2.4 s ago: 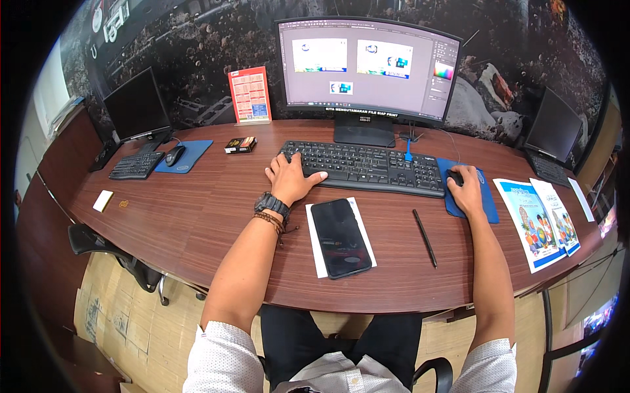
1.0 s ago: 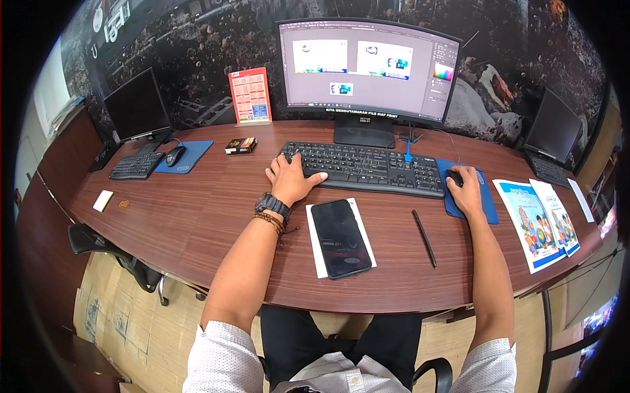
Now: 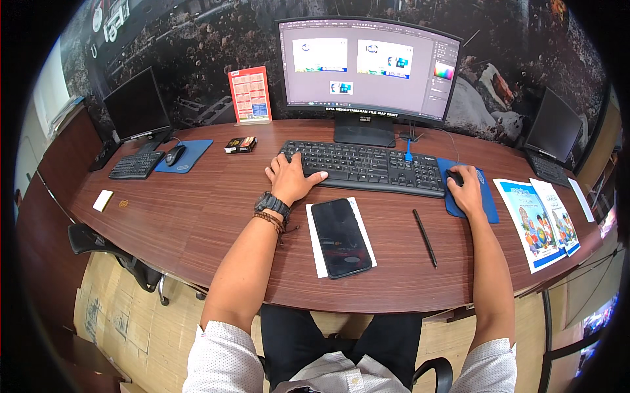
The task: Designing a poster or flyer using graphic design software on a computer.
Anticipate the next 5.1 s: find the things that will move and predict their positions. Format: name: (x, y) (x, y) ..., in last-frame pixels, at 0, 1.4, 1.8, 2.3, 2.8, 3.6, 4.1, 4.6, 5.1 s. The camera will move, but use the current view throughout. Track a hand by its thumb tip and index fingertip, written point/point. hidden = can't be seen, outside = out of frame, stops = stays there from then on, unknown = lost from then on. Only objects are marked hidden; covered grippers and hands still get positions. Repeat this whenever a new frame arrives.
left hand: (325, 176)/(296, 155) (324, 176)/(294, 158) (323, 176)/(291, 163) (324, 176)/(291, 164) (324, 176)/(292, 157) (324, 176)/(294, 156) (324, 176)/(301, 161) (323, 176)/(304, 167) (326, 177)/(299, 156)

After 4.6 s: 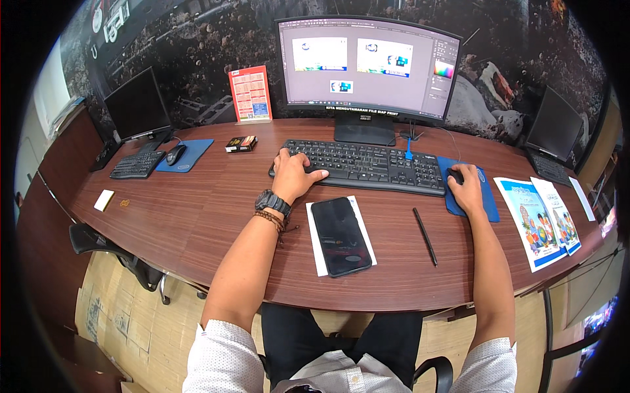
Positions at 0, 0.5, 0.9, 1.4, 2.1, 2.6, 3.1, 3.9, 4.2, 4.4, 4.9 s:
left hand: (325, 175)/(306, 165) (327, 176)/(301, 155) (328, 177)/(300, 154) (328, 176)/(300, 154) (328, 176)/(294, 155) (327, 176)/(288, 158) (324, 176)/(286, 163) stops

